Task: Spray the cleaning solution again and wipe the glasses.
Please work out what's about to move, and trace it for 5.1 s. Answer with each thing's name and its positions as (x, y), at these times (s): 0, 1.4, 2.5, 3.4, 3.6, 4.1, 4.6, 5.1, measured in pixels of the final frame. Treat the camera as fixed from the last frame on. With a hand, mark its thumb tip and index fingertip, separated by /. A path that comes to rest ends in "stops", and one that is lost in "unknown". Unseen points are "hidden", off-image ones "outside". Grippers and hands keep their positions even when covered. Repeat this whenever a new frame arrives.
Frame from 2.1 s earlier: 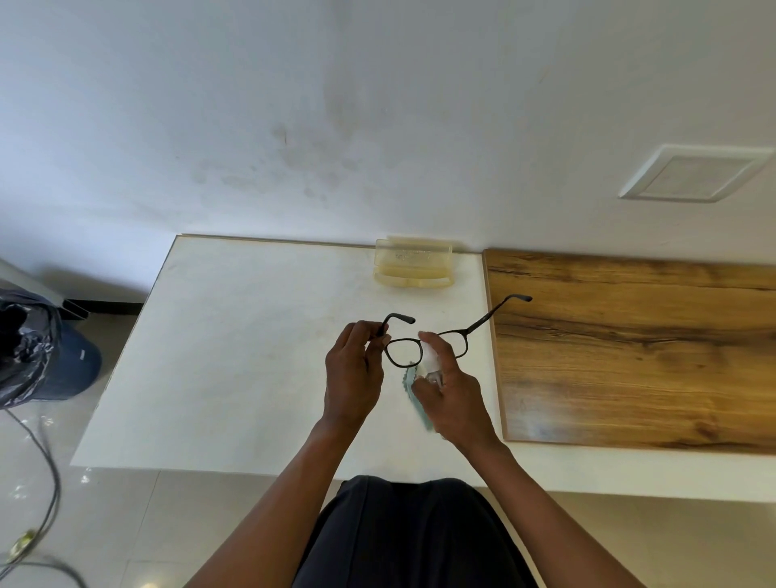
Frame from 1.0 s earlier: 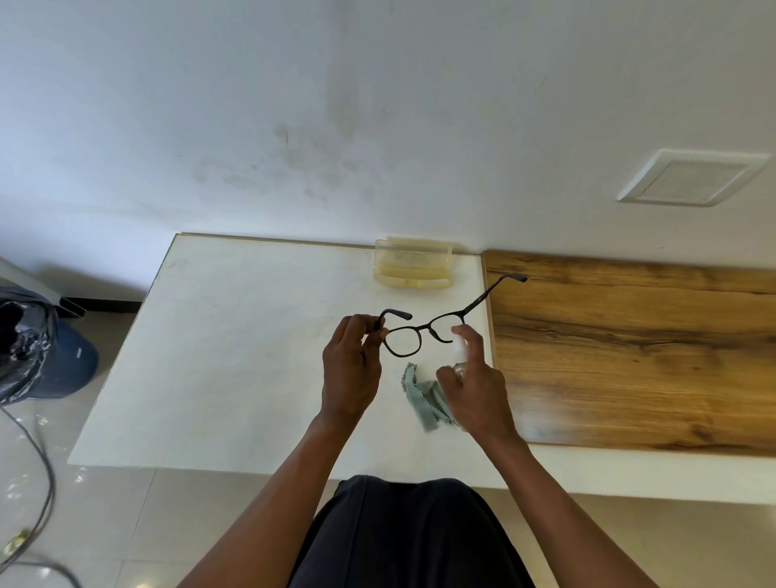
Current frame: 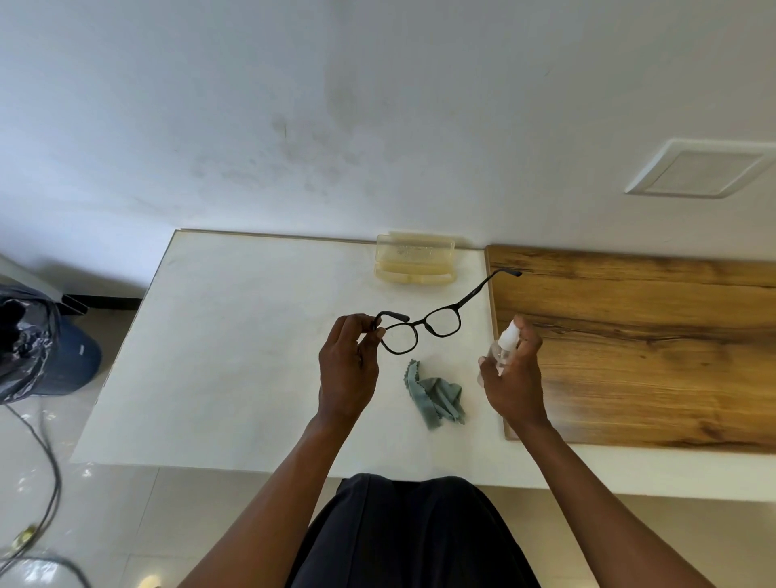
green cleaning cloth: (434, 396) (434, 396) (438, 398) (416, 374) (404, 367) (409, 348) (402, 332) (406, 357)
right hand: (485, 362)/(514, 324) (459, 388)/(465, 381) (448, 385)/(456, 394) (427, 354)/(423, 352) (410, 341)/(413, 340) (393, 363)/(412, 341) (403, 356)/(395, 337) (415, 352)/(413, 335)

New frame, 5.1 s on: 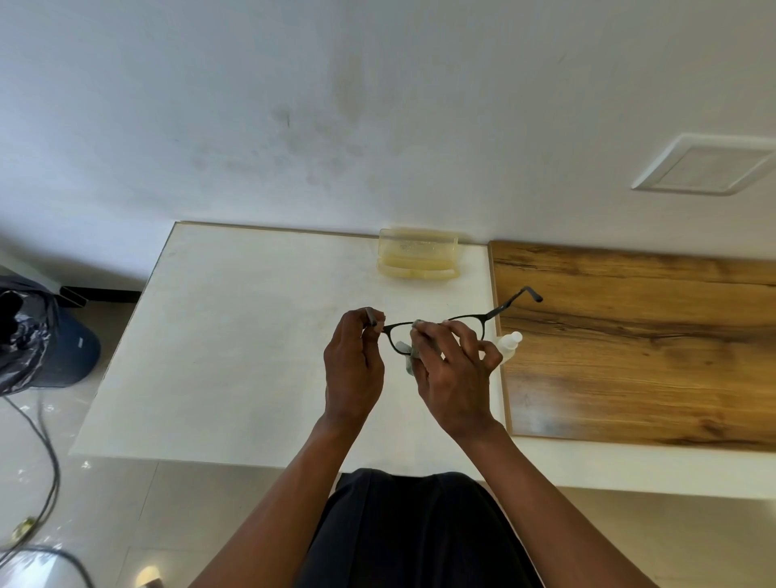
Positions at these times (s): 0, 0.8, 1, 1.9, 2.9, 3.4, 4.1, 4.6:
green cleaning cloth: (410, 353) (410, 370) (414, 346) (412, 362) (414, 355) (410, 344) (411, 361) (411, 341)
left hand: (366, 324)/(373, 319) (369, 327)/(377, 320) (369, 324)/(377, 318) (372, 324)/(379, 319) (378, 323)/(390, 319) (376, 319)/(385, 314) stops
right hand: (419, 348)/(417, 331) (420, 346)/(416, 334) (418, 345)/(422, 320) (424, 345)/(424, 324) (422, 344)/(430, 320) (411, 354)/(413, 313) (424, 347)/(429, 332) (416, 353)/(411, 320)

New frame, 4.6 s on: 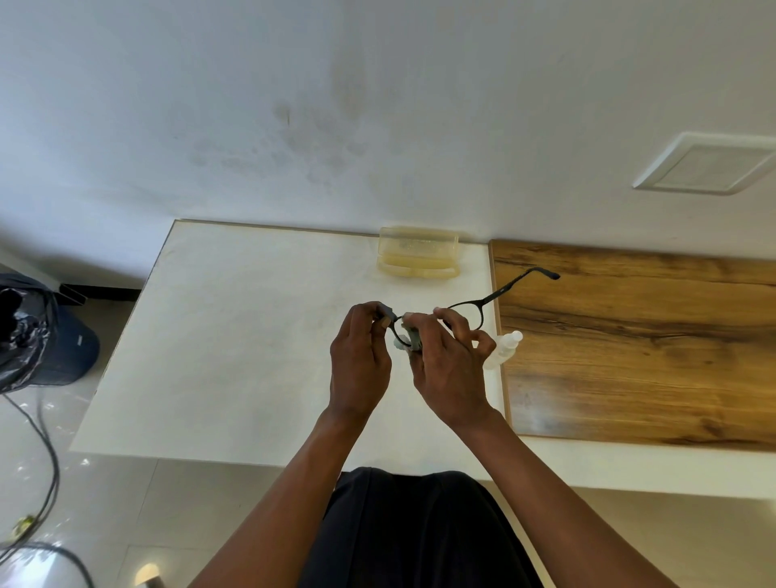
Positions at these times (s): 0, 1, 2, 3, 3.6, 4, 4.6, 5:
green cleaning cloth: (411, 339) (408, 341) (415, 352) (451, 335) (450, 342) (457, 341) (448, 348) (457, 338)
right hand: (416, 352)/(411, 319) (411, 356)/(415, 326) (420, 351)/(420, 342) (451, 340)/(463, 316) (455, 335)/(453, 324) (458, 337)/(481, 316) (452, 337)/(458, 336) (451, 339)/(475, 315)

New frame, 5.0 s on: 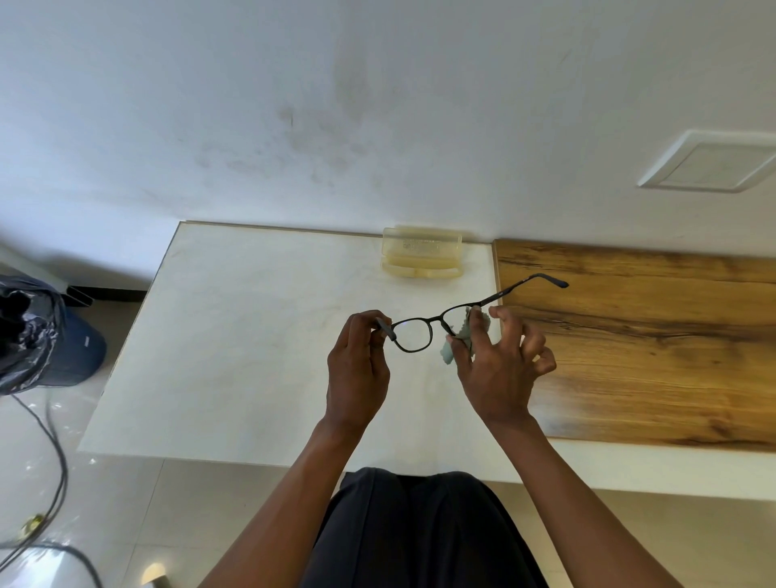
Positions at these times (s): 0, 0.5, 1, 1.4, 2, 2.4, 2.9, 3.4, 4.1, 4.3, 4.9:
black-framed eyeglasses: (435, 320) (434, 325) (436, 326) (429, 330) (425, 332) (417, 335) (406, 335) stops
green cleaning cloth: (461, 338) (463, 335) (465, 341) (456, 339) (450, 343) (440, 357) (438, 363) (447, 381) (451, 397) (445, 392) (445, 395)
left hand: (370, 331)/(384, 322) (366, 330)/(377, 324) (372, 332)/(382, 326) (362, 332)/(372, 326) (360, 332)/(370, 327) (353, 335)/(364, 327) (341, 335)/(354, 329) (334, 338)/(344, 331) stops
right hand: (456, 340)/(479, 316) (454, 343)/(455, 327) (454, 345)/(473, 320) (448, 350)/(447, 329) (444, 354)/(444, 324) (446, 341)/(444, 348) (448, 354)/(441, 348) (445, 363)/(454, 357) (438, 365)/(442, 376) (436, 366)/(434, 375) (443, 342)/(461, 338)

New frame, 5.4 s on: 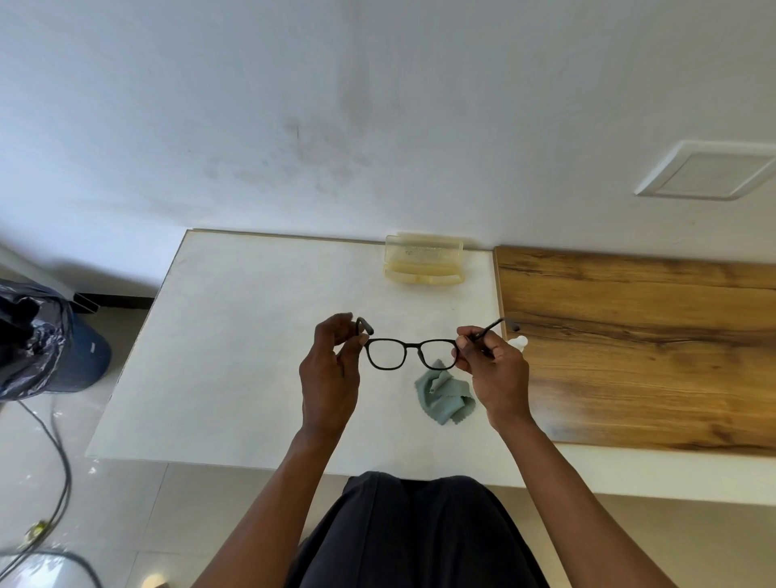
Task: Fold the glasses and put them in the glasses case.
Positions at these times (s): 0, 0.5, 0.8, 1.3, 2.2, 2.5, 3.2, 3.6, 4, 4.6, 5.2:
left hand: (356, 336)/(354, 318) (358, 345)/(369, 322) (369, 352)/(378, 332) (364, 356)/(370, 343) (357, 350)/(366, 341) (360, 349)/(368, 342) (380, 344)/(382, 338) (378, 330)/(383, 330) (359, 339)/(366, 335) (362, 351)/(363, 337) (369, 338)/(370, 326)
right hand: (461, 339)/(457, 331) (463, 341)/(460, 331) (465, 347)/(460, 336) (461, 346)/(454, 329) (463, 358)/(443, 337) (466, 362)/(441, 337) (382, 371)/(390, 327) (393, 360)/(400, 331) (432, 347)/(430, 327) (428, 355)/(444, 327) (439, 332)/(439, 322)

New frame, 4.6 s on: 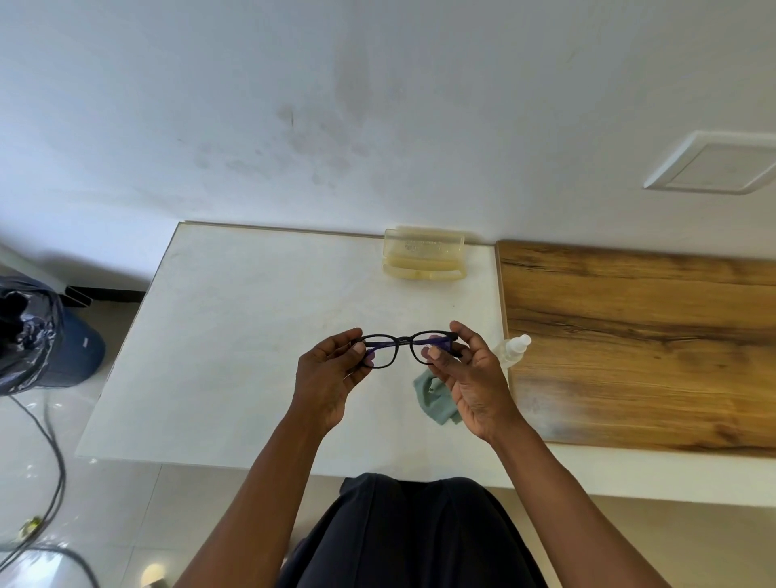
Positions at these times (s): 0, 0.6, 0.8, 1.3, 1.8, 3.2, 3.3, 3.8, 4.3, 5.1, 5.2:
black-framed eyeglasses: (404, 344) (406, 332) (409, 318) (421, 264) (422, 257) (424, 273) (424, 274) (423, 277) stops
translucent yellow glasses case: (423, 255) (423, 255) (423, 255) (423, 255) (420, 261) (422, 266) stops
left hand: (360, 350)/(361, 335) (367, 335)/(367, 323) (372, 320)/(371, 308) (386, 268)/(380, 256) (389, 254)/(383, 246) (389, 271)/(383, 264) (388, 271)/(382, 264) (387, 270)/(384, 265) (387, 270)/(391, 271) (381, 274)/(377, 271) (378, 274)/(376, 271)
right hand: (428, 354)/(445, 325) (439, 329)/(440, 319) (442, 314)/(442, 309) (459, 263)/(461, 256) (461, 256)/(462, 247) (460, 271)/(463, 259) (462, 273)/(464, 259) (458, 272)/(459, 268) (461, 272)/(455, 272) (465, 280)/(465, 269) (467, 279)/(465, 270)

